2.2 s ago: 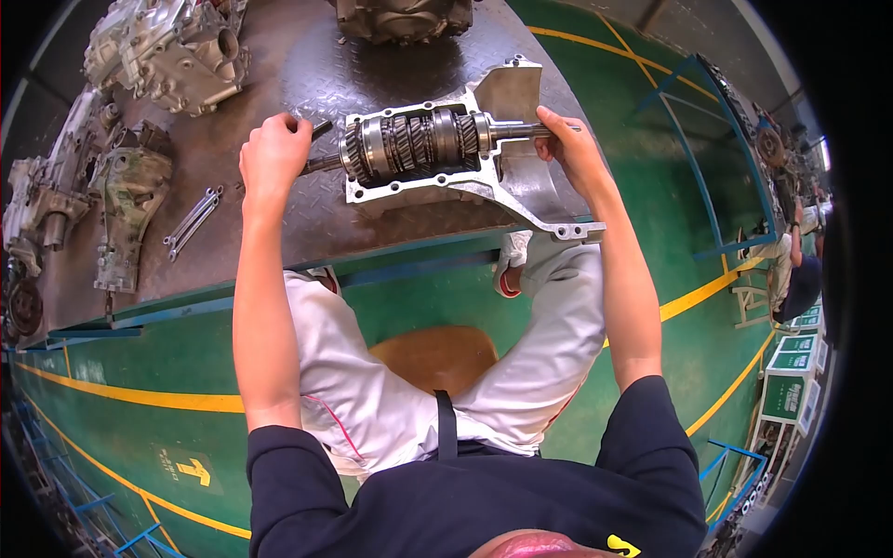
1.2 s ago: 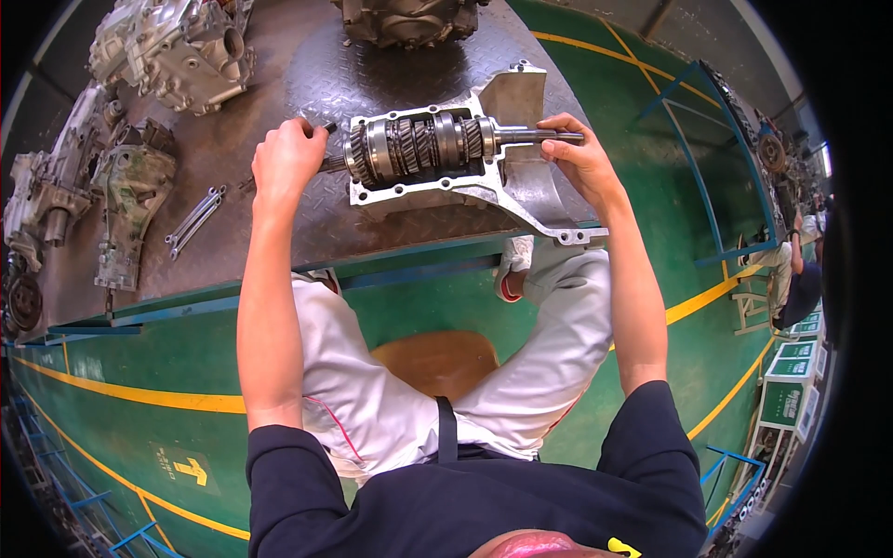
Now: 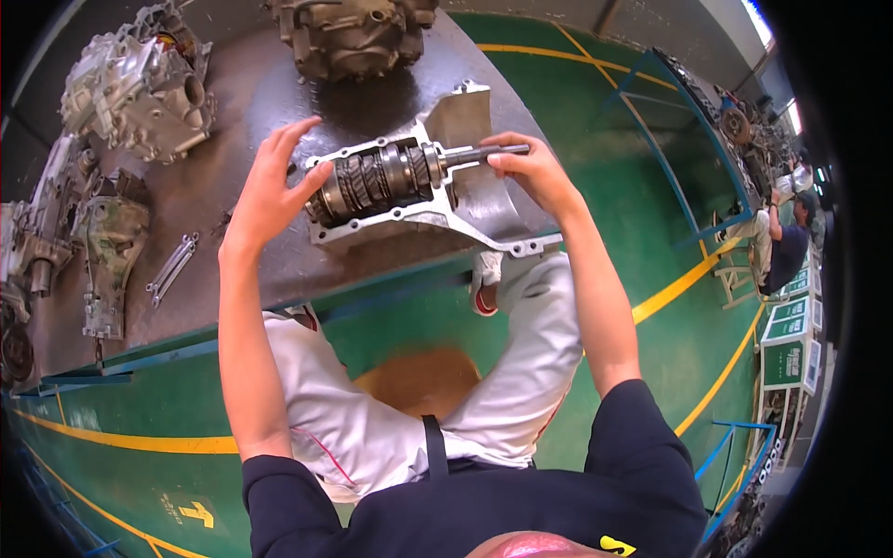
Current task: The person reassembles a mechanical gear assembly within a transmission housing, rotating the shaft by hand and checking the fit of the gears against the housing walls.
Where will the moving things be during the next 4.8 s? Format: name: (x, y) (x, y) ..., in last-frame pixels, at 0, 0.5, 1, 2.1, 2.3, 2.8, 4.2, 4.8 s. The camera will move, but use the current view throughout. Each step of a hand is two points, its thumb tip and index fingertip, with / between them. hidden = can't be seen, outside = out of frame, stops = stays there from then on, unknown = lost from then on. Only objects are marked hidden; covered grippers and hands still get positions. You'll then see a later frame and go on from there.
left hand: (328, 164)/(324, 129) (338, 207)/(329, 145) (351, 203)/(340, 145) (357, 202)/(342, 142) (338, 212)/(332, 153) unknown
right hand: (491, 161)/(481, 147) (493, 154)/(482, 142) (497, 148)/(489, 139) (429, 174)/(398, 131) (414, 186)/(390, 145) (416, 184)/(389, 143) (439, 333)/(432, 317) (422, 328)/(417, 315)

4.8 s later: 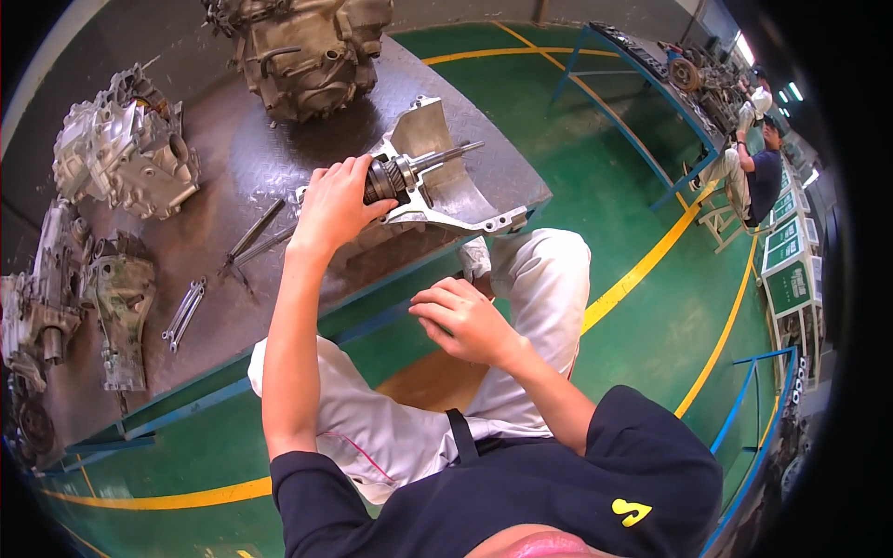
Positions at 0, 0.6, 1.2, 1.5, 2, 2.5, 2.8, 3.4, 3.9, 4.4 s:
steel shaft with gear cluster: (359, 188) (347, 194) (339, 199) (366, 187) (363, 194) (356, 194) (336, 204) (328, 205) (342, 200) (347, 197)
left hand: (388, 202)/(368, 158) (384, 203)/(362, 157) (380, 209)/(356, 163) (403, 200)/(373, 158) (346, 224)/(329, 176) (324, 238)/(305, 188) (316, 242)/(298, 191) (305, 243)/(293, 192) (352, 199)/(341, 143) (379, 203)/(376, 161)
right hand: (425, 325)/(419, 314) (421, 329)/(419, 319) (419, 339)/(411, 326) (434, 326)/(427, 316) (447, 319)/(442, 310) (439, 321)/(435, 313) (434, 328)/(429, 319) (431, 331)/(435, 328) (426, 334)/(432, 331) (445, 334)/(449, 329)

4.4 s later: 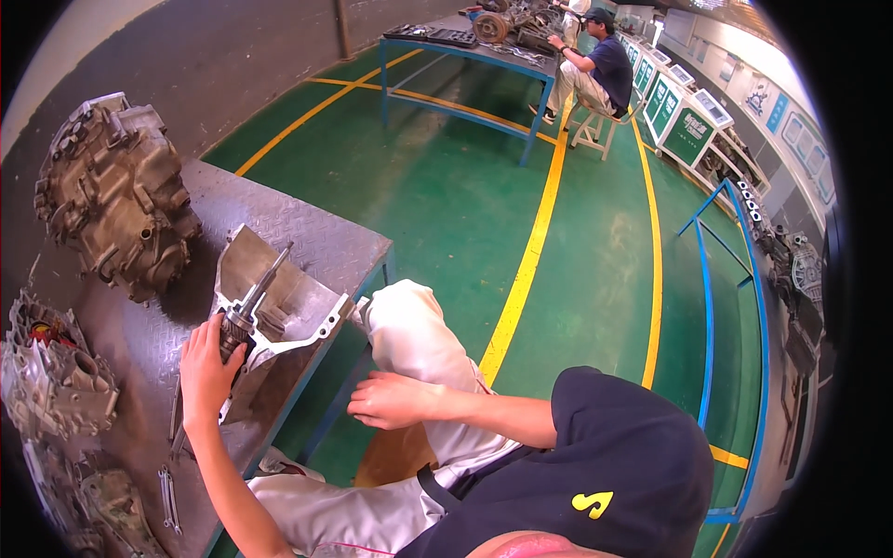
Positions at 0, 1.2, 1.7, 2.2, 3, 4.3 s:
steel shaft with gear cluster: (222, 349) (222, 350) (218, 362) (213, 371) (229, 354) (235, 340)
left hand: (239, 349)/(217, 315) (233, 351)/(214, 318) (198, 434)/(182, 404) (196, 425)/(181, 412) (203, 411)/(195, 413) (211, 407)/(204, 410)
right hand: (363, 419)/(365, 412) (356, 434)/(358, 428) (342, 417)/(341, 412) (312, 413)/(309, 404) (325, 409)/(316, 406) (329, 402)/(322, 399)

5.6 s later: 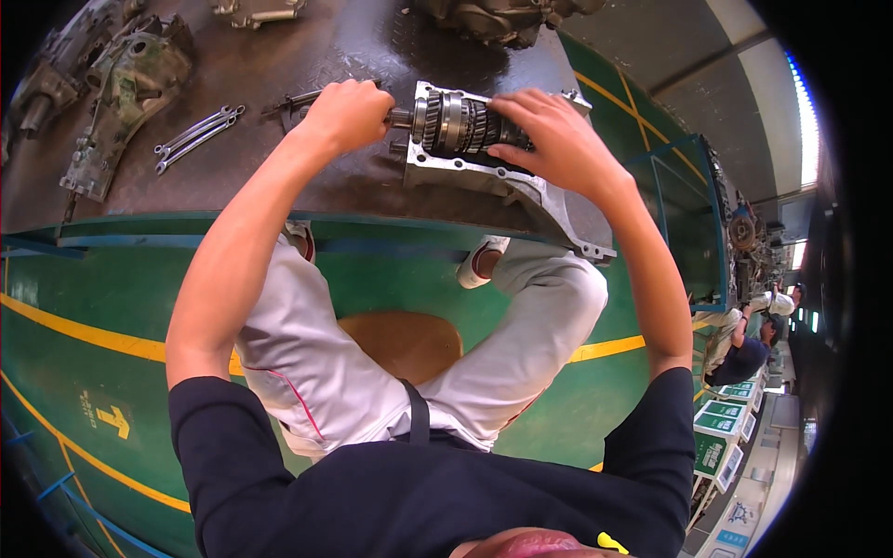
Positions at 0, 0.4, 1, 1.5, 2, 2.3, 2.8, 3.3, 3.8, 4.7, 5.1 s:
steel shaft with gear cluster: (484, 126) (486, 126) (483, 124) (481, 120) (482, 123) (484, 127) (480, 129) (478, 131) (459, 129) (457, 131) (466, 130)
left hand: (375, 122)/(378, 112) (380, 127)/(369, 119) (392, 101)/(367, 104) (389, 129)/(365, 124) (374, 121)/(368, 111) (370, 114)/(376, 109) (389, 126)/(406, 97) (447, 146)/(468, 92) (440, 123)/(444, 70) (339, 111)/(322, 129) (362, 91)/(330, 128)
right hand: (504, 141)/(500, 102) (526, 153)/(521, 108) (510, 130)/(502, 74) (444, 143)/(446, 86) (494, 147)/(482, 91) (509, 154)/(512, 100) (519, 156)/(511, 108) (569, 165)/(561, 127) (579, 166)/(574, 158) (570, 155)/(571, 159) (579, 144)/(571, 176)

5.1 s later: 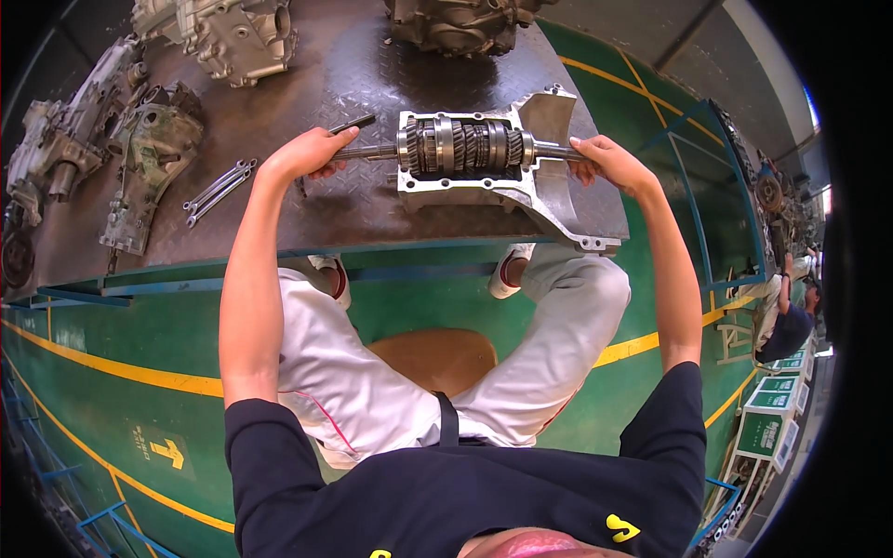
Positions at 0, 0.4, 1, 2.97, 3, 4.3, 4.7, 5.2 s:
left hand: (359, 131)/(337, 168) (350, 148)/(328, 155) (361, 143)/(346, 166) (366, 191)/(352, 153) (366, 192)/(351, 154) (370, 94)/(353, 108) (369, 103)/(354, 109) (367, 114)/(354, 117)
right hand: (571, 139)/(571, 173) (567, 164)/(572, 147) (563, 134)/(578, 169) (575, 175)/(574, 160) (575, 176)/(573, 159) (530, 109)/(540, 124) (534, 105)/(538, 113) (537, 127)/(538, 124)

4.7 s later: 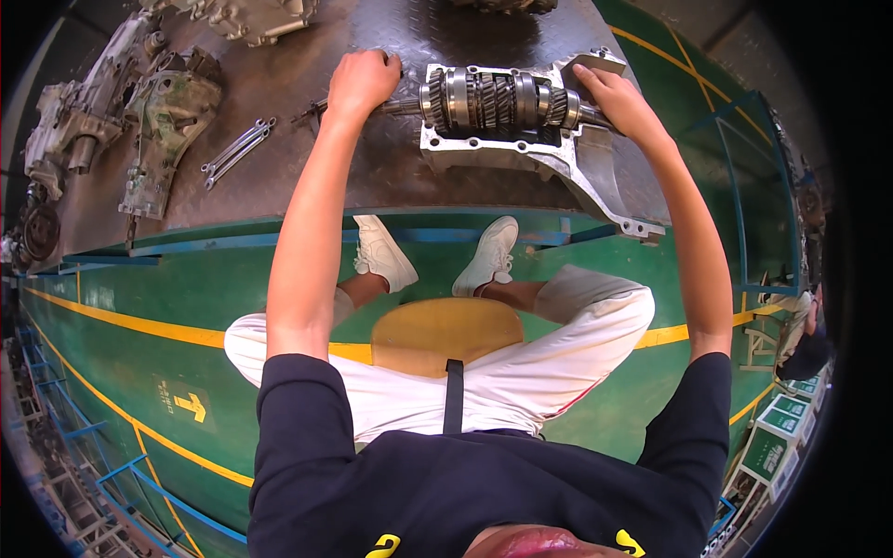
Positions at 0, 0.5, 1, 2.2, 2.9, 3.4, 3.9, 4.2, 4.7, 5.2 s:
left hand: (396, 57)/(382, 64) (394, 68)/(381, 72) (392, 95)/(385, 92) (396, 88)/(387, 74) (410, 40)/(396, 39) (406, 28)/(390, 36) (404, 50)/(396, 54) (402, 62)/(394, 58) (409, 111)/(398, 89) (395, 88)/(378, 69)
right hand: (578, 67)/(583, 76) (581, 90)/(582, 88) (583, 131)/(583, 93) (579, 140)/(585, 84) (581, 59)/(597, 48) (567, 50)/(593, 38) (563, 60)/(582, 46) (569, 77)/(583, 56) (577, 144)/(591, 95) (616, 113)/(622, 67)

